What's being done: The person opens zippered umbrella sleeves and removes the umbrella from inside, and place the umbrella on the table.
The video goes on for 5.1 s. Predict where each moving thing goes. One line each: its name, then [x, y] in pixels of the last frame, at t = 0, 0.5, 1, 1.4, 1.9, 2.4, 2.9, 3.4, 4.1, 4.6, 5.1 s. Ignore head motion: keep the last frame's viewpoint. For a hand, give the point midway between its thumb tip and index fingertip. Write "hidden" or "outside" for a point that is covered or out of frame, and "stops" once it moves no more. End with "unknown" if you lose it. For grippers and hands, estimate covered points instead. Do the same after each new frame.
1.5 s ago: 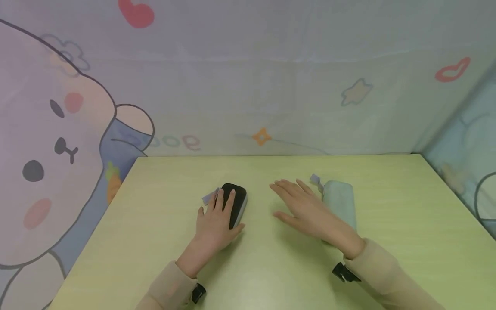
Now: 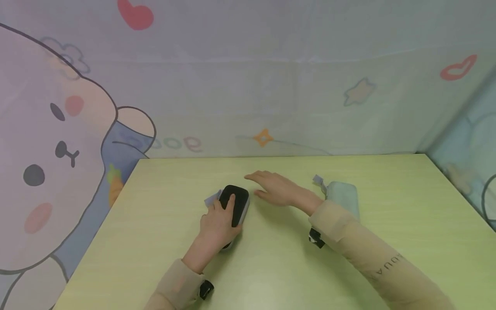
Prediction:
right hand: [248, 183] [243, 182] [239, 183] [238, 183] [237, 183] [235, 184] stops

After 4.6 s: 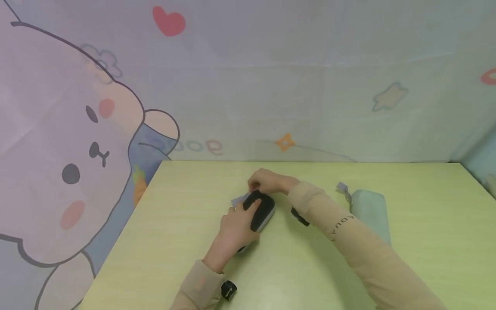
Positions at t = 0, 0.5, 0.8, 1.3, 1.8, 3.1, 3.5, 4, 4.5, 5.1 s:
right hand: [251, 189] [253, 189] [254, 189] [256, 190] [257, 190] [258, 190] [258, 190] [261, 190] stops

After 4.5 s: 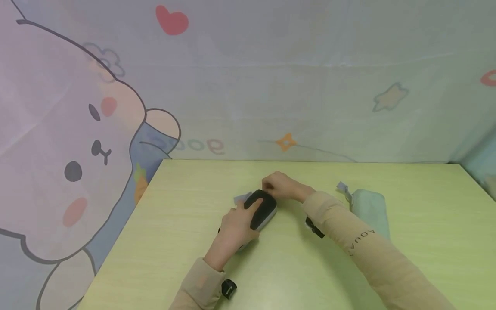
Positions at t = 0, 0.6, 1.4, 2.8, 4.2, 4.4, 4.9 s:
right hand: [263, 190] [264, 191] [266, 192] [268, 193] [271, 194] stops

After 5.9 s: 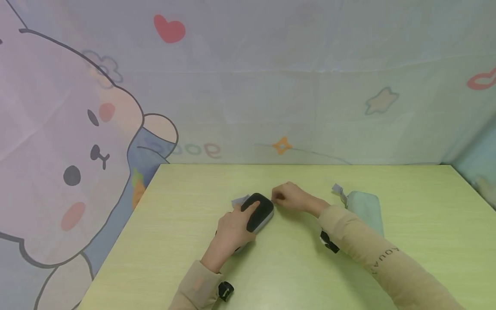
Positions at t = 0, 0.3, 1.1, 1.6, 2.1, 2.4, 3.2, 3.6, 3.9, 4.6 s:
left hand: [254, 214] [253, 214] [254, 214] [254, 213] [255, 212] [255, 213] [257, 213] [258, 212] [259, 212] [257, 227]

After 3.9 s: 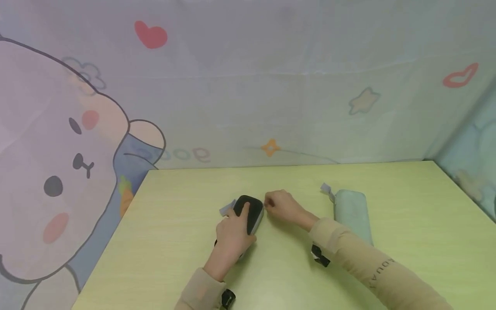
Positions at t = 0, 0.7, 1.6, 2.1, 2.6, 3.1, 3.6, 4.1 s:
left hand: [249, 215] [247, 230] [244, 232] [245, 231] [247, 230] [249, 230] stops

